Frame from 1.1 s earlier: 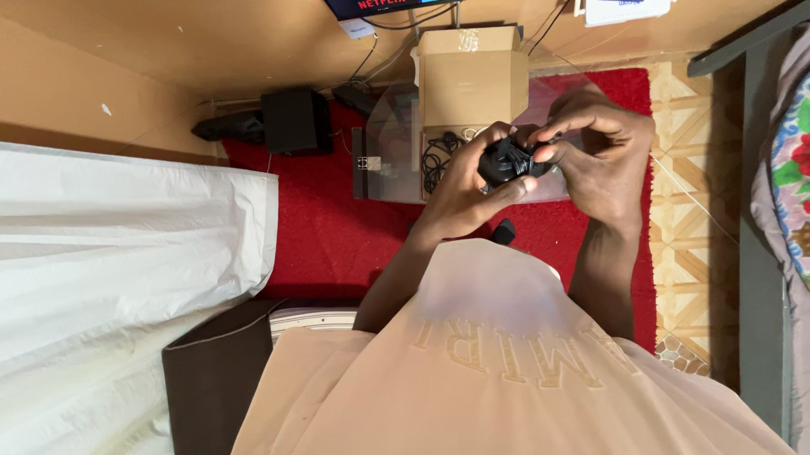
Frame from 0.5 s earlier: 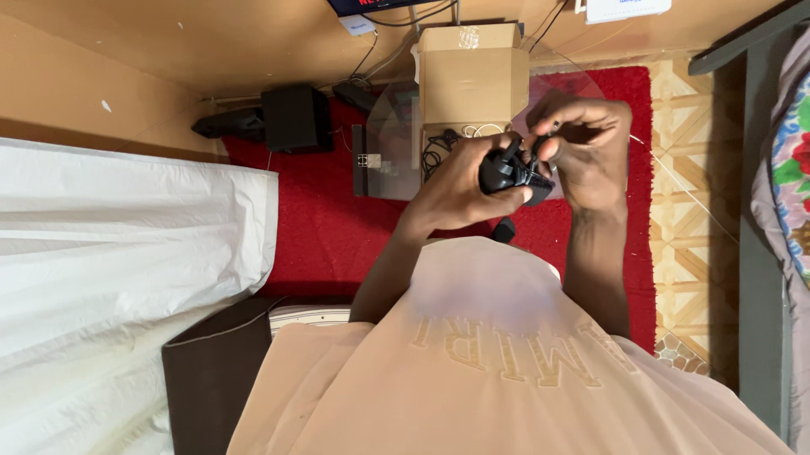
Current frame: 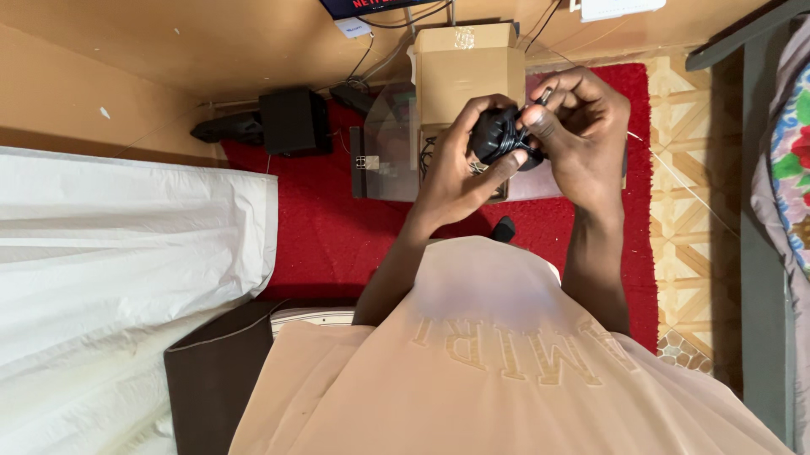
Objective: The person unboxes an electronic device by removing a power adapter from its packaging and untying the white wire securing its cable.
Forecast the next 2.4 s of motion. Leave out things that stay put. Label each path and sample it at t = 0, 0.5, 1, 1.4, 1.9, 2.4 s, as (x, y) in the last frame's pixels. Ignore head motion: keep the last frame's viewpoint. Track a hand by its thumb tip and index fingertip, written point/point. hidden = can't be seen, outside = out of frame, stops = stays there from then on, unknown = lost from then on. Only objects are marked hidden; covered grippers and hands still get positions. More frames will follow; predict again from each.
black power adapter with wrapped cable: (506, 138) (502, 151) (494, 125) (514, 123) (525, 149) (525, 169)
left hand: (522, 158)/(513, 108) (506, 159)/(509, 121) (508, 146)/(481, 80) (525, 151)/(502, 93) (535, 165)/(519, 137) (521, 180)/(517, 162)
right hand: (524, 107)/(537, 98) (528, 104)/(529, 110) (496, 169)/(523, 75) (510, 162)/(540, 91) (519, 181)/(558, 113) (524, 189)/(536, 149)

